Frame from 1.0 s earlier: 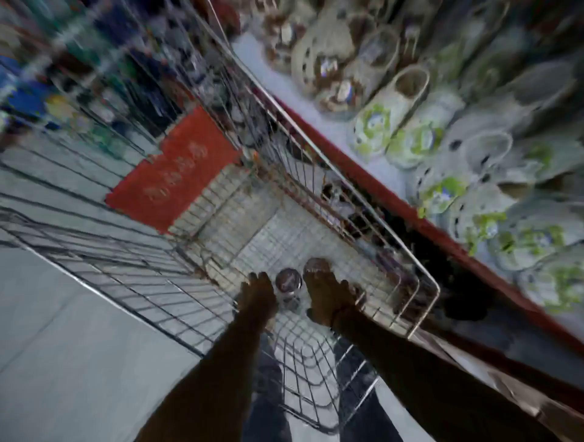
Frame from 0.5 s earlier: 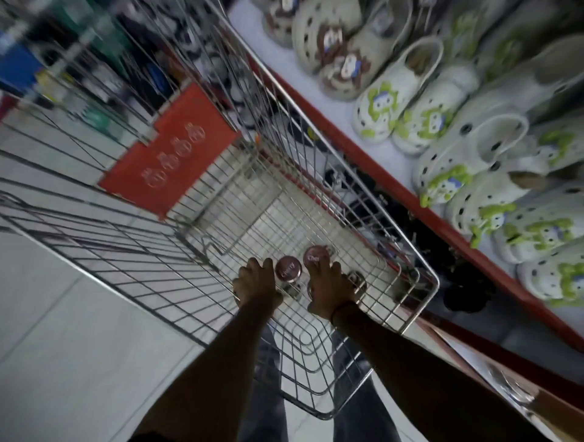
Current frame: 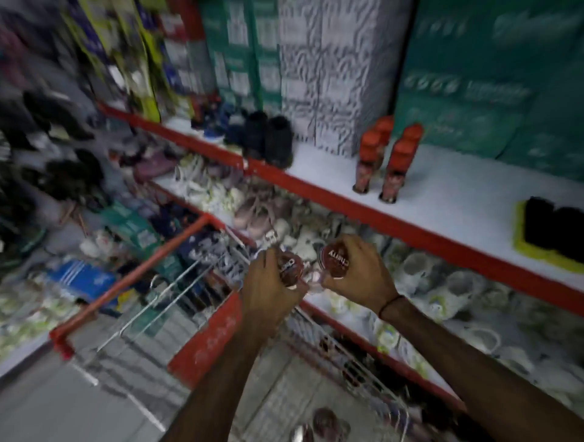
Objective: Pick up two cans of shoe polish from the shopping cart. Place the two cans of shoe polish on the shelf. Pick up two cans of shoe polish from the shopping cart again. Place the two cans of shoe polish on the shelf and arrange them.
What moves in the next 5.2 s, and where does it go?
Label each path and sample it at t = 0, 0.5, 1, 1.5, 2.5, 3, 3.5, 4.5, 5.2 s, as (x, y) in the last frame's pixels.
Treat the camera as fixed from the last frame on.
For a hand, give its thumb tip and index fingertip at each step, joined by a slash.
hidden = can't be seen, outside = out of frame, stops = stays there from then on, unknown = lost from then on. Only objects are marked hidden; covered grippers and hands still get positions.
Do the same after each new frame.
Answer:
round Cherry shoe polish tin: (289, 270) (444, 196) (455, 193) (456, 193) hidden hidden hidden (455, 192) (455, 192)
round Cherry shoe polish tin: (335, 260) (474, 208) (476, 204) (480, 203) hidden hidden hidden (486, 203) (486, 203)
round Cherry shoe polish tin: (301, 431) (301, 431) (301, 431) (301, 431) (301, 431) (280, 386) (254, 332) (457, 214) (451, 212)
round Cherry shoe polish tin: (325, 422) (325, 422) (325, 422) (325, 422) (325, 422) (321, 428) (284, 325) (481, 227) (481, 225)
left hand: (303, 286)/(283, 260) (449, 215)/(434, 195) (456, 200)/(465, 197) (458, 201)/(453, 193) (297, 388)/(294, 375) outside/(295, 425) (262, 342)/(254, 308) (447, 225)/(458, 208) (438, 202)/(451, 188)
right hand: (323, 276)/(333, 250) (469, 217)/(475, 206) (477, 203)/(478, 205) (480, 202)/(484, 202) (318, 374)/(317, 357) (323, 441)/(320, 410) (279, 338)/(286, 304) (473, 233)/(495, 227) (489, 213)/(487, 197)

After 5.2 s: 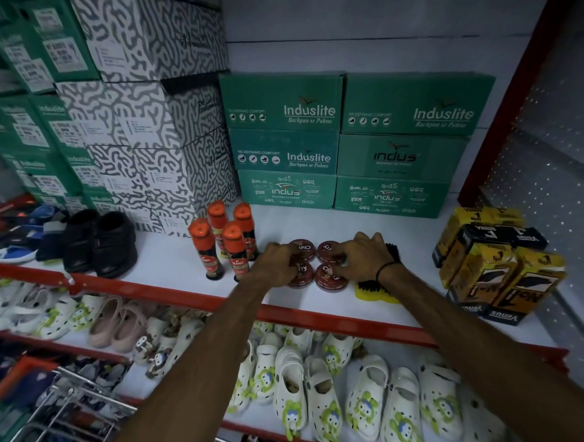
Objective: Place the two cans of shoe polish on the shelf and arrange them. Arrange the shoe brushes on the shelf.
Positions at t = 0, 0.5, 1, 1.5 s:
yellow shoe brush with black bristles: (369, 284) (369, 284) (397, 279) (408, 281)
left hand: (288, 267)/(299, 248) (291, 267)/(300, 250) (361, 301)/(364, 266) (362, 298)/(369, 267)
right hand: (329, 268)/(327, 250) (330, 271)/(327, 253) (389, 302)/(384, 262) (396, 300)/(389, 265)

